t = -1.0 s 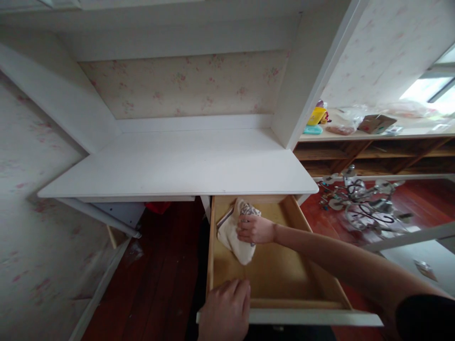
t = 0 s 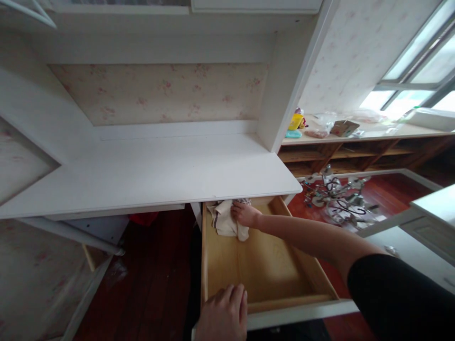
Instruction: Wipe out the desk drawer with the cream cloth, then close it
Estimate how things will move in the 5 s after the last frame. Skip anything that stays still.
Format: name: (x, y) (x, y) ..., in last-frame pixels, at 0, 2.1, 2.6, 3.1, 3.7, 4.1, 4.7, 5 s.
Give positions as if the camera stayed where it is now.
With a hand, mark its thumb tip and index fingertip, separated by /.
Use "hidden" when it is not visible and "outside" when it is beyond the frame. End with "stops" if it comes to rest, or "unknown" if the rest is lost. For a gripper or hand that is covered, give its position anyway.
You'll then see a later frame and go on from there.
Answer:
cream patterned cloth: (230, 218) (215, 263) (213, 225) (210, 220) (206, 214) (205, 264) (254, 300) (309, 293)
left hand: (238, 294)/(244, 290) (233, 307)/(240, 307) (235, 303)/(240, 303) (236, 305)/(240, 306) (239, 306)/(241, 308) (227, 321)/(234, 324) (220, 310)/(229, 309) (237, 289)/(240, 290)
right hand: (238, 219)/(235, 219) (210, 241)/(207, 251) (207, 208)/(205, 211) unknown

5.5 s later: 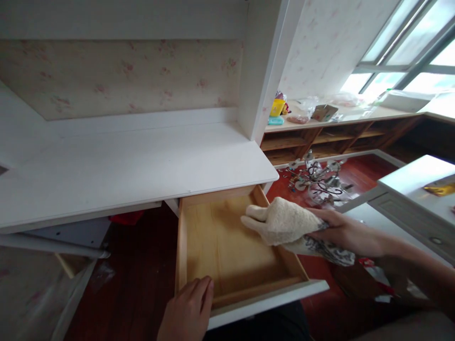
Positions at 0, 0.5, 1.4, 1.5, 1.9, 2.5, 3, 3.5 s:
cream patterned cloth: (295, 230) (283, 241) (279, 227) (281, 231) (292, 252) (187, 265) (280, 232) (322, 239)
white-fronted wooden drawer: (232, 251) (231, 252) (229, 243) (229, 242) (228, 239) (231, 227) (224, 228) (224, 210)
right hand: (302, 236)/(282, 222) (303, 265)/(271, 250) (291, 238)/(278, 229) (298, 241)/(284, 230) (287, 279)/(276, 256) (165, 293)/(166, 276) (295, 251)/(287, 233) (325, 232)/(322, 227)

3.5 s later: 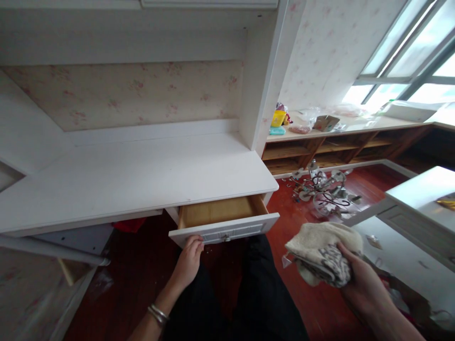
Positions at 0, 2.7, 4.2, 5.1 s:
cream patterned cloth: (323, 253) (190, 213) (249, 209) (181, 216)
white-fronted wooden drawer: (223, 219) (219, 208) stops
left hand: (202, 242)/(206, 246) (162, 187)/(161, 184) stops
right hand: (326, 246)/(324, 240) (187, 206)/(187, 200) (246, 204)/(246, 198) (179, 212)/(177, 207)

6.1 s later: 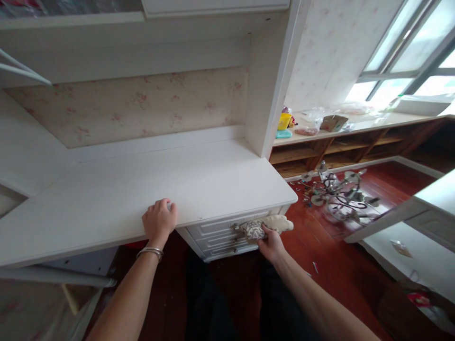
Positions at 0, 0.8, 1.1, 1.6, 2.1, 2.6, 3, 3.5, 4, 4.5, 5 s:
cream patterned cloth: (263, 226) (199, 239) (204, 242) (228, 238) (263, 226) (229, 232) (196, 244) (233, 237) (267, 224) (226, 233) (205, 243)
right hand: (259, 225)/(258, 217) (204, 235)/(201, 230) (204, 240)/(202, 236) (229, 236)/(226, 230) (262, 226)/(261, 218) (230, 229)/(227, 222) (199, 240)/(196, 236) (235, 236)/(233, 229) (264, 224)/(264, 216) (226, 230)/(223, 223) (206, 240)/(205, 233)

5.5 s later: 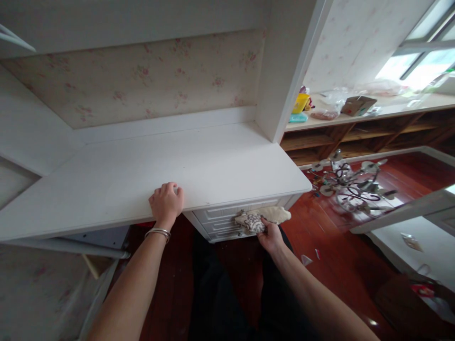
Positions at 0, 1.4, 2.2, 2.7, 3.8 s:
cream patterned cloth: (261, 219) (254, 221) (248, 194) (197, 175) (200, 163)
left hand: (178, 189)/(177, 187) (178, 189)/(176, 187) (175, 192)/(175, 189) (175, 191)/(174, 190) (176, 158)/(176, 157)
right hand: (260, 218)/(260, 211) (252, 218)/(252, 210) (256, 185)/(248, 180) (199, 177)/(197, 176) (221, 151)/(222, 153)

